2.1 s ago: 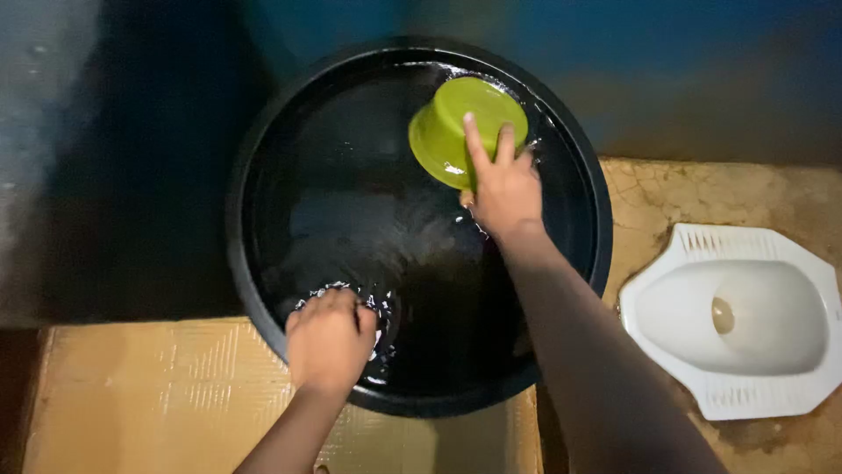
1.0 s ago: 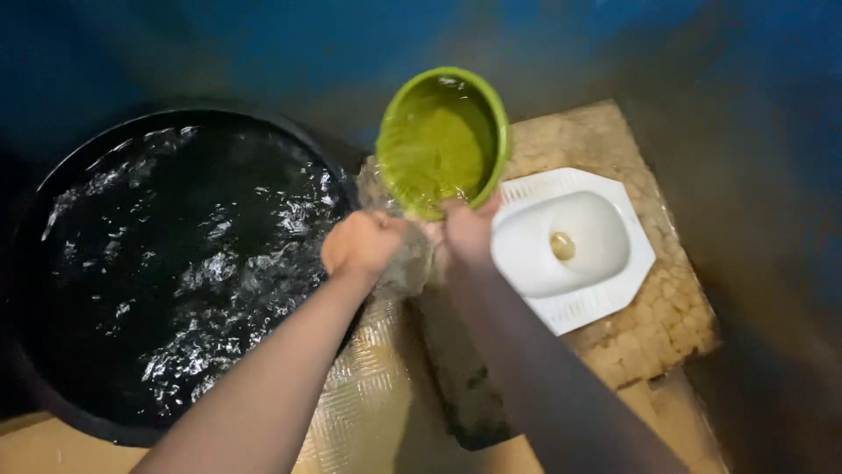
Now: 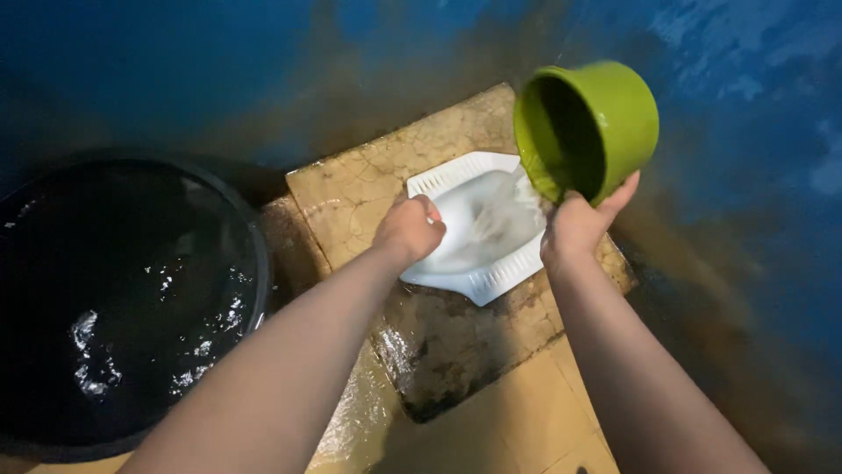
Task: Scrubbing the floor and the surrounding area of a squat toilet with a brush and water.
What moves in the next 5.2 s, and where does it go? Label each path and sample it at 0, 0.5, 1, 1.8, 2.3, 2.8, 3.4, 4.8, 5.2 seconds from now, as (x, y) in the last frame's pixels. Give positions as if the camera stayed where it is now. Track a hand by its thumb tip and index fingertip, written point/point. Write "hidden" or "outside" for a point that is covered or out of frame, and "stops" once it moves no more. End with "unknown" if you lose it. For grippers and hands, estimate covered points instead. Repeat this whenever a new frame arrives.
green plastic water dipper: (584, 132) (336, 159) (124, 294) (26, 387) stops
left hand: (439, 228)/(433, 219) (341, 233)/(345, 233) (27, 344)/(36, 341) outside outside unknown
right hand: (568, 190)/(632, 164) (388, 218)/(416, 141) (143, 308)/(203, 281) outside outside outside outside outside outside

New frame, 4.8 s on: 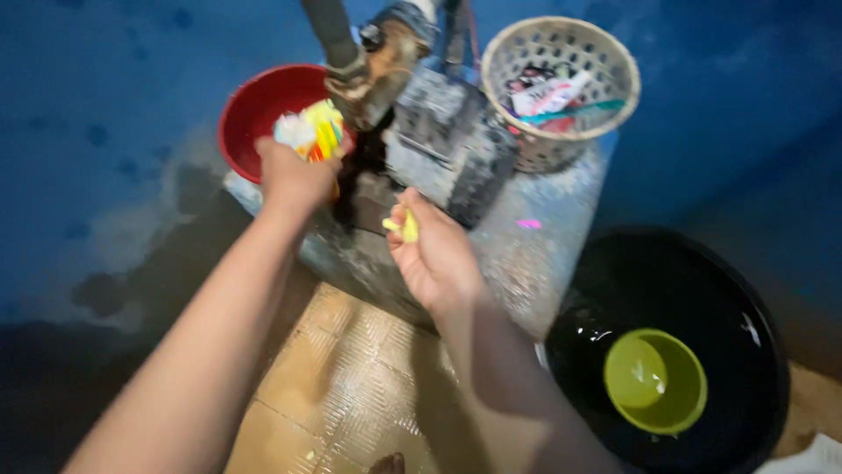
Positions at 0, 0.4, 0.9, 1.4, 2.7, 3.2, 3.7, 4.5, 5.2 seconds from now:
green plastic water dipper: (655, 382) (655, 382) (641, 381) (667, 353) outside outside outside outside outside
small lump of yellow soap: (405, 226) (430, 240) (739, 437) outside hidden outside hidden hidden hidden
left hand: (339, 160)/(274, 137) (386, 198)/(389, 205) (601, 395)/(598, 396) (617, 371)/(617, 349) outside outside outside outside outside
right hand: (413, 191)/(403, 197) (448, 204)/(436, 216) (759, 413)/(751, 426) outside outside outside outside outside outside

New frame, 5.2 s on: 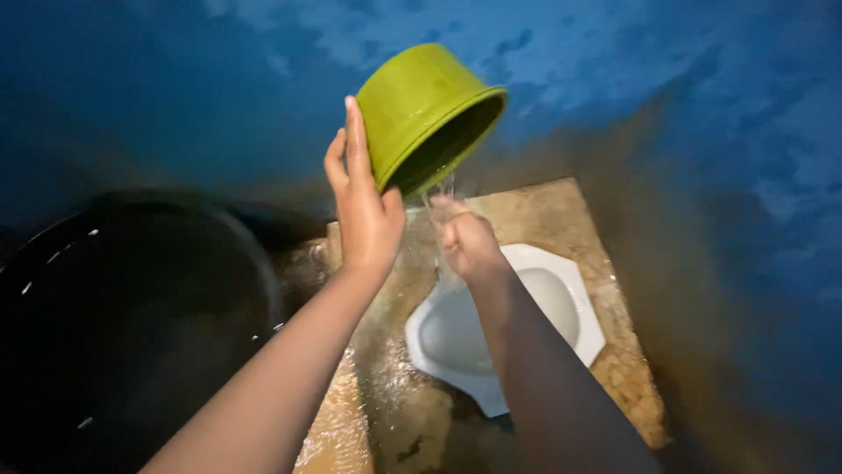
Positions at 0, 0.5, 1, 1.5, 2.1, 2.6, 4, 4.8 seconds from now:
green plastic water dipper: (426, 118) (69, 293) (186, 318) (224, 216) (330, 233) (291, 218) hidden hidden
left hand: (380, 193)/(344, 103) (70, 345)/(7, 304) (167, 355)/(140, 342) (236, 237)/(185, 247) (326, 288)/(265, 239) (309, 279)/(237, 232) outside outside
right hand: (448, 231)/(437, 200) (357, 291)/(353, 267) (318, 316)/(315, 304) (315, 284)/(311, 274) (391, 263)/(394, 281) (431, 262)/(436, 270) outside outside

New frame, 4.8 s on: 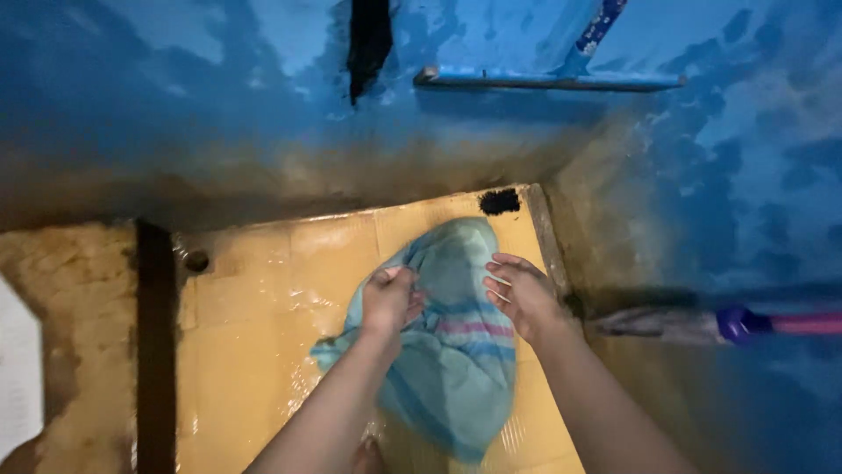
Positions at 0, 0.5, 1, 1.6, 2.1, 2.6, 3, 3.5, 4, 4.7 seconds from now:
black scrub brush: (499, 201) (499, 201) (499, 201) (483, 255) (497, 259) (484, 249) (403, 271) (191, 357) outside outside
left hand: (407, 272)/(413, 276) (473, 217)/(471, 223) (456, 242)/(454, 241) (438, 254)/(435, 253) (428, 256)/(425, 254) (408, 266)/(406, 265) (356, 297)/(352, 298) (160, 432)/(153, 436) outside outside
right hand: (498, 269)/(495, 257) (525, 243)/(521, 237) (490, 249)/(492, 244) (494, 260)/(491, 253) (493, 273)/(513, 258) (480, 268)/(498, 246) (403, 292)/(419, 259) (200, 388)/(225, 336) outside outside

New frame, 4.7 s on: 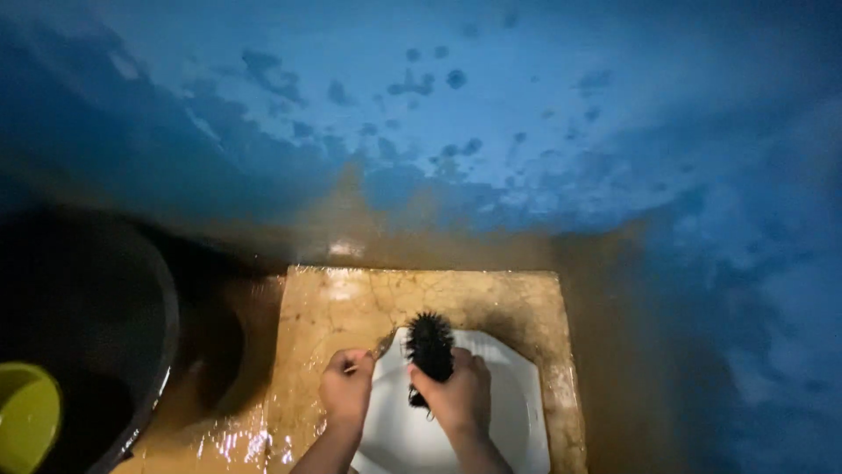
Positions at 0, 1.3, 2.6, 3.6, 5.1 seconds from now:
black scrub brush: (429, 352) (348, 292) (343, 267) (334, 294) (407, 253)
left hand: (369, 352)/(366, 351) (338, 312)/(328, 297) (328, 296)/(340, 267) (273, 297)/(271, 282) (408, 278)/(400, 250)
right hand: (413, 367)/(446, 356) (349, 306)/(355, 290) (352, 282)/(339, 268) (333, 309)/(337, 288) (418, 264)/(406, 252)

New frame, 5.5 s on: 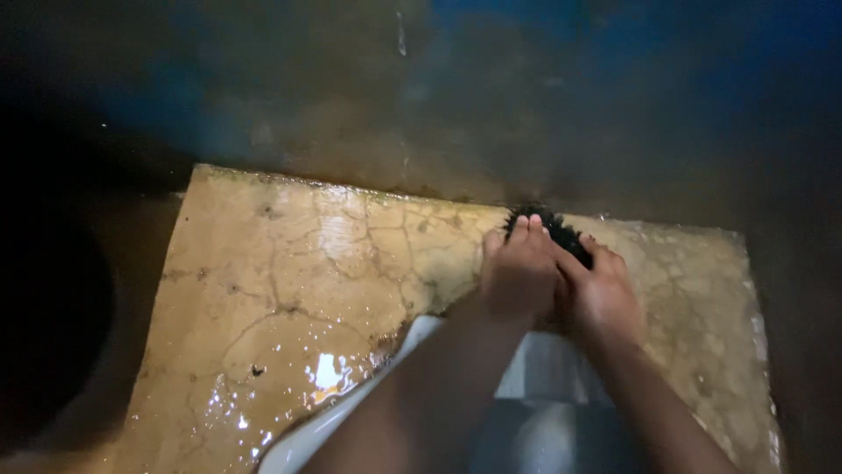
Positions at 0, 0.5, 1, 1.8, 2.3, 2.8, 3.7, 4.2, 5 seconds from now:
black scrub brush: (550, 237) (305, 281) (498, 273) (758, 414) (794, 361) outside (549, 348) (775, 449) (777, 398)
left hand: (546, 256)/(542, 225) (288, 306)/(291, 295) (467, 316)/(482, 285) (722, 444)/(739, 411) (752, 379)/(769, 359) outside (521, 386)/(528, 360) outside/(750, 440) (693, 423)/(742, 385)
right hand: (552, 280)/(544, 242) (326, 312)/(328, 309) (514, 310)/(499, 280) (757, 446)/(782, 457) (771, 384)/(796, 381) outside (558, 378)/(572, 386) outside/(778, 473) (775, 447)/(784, 411)

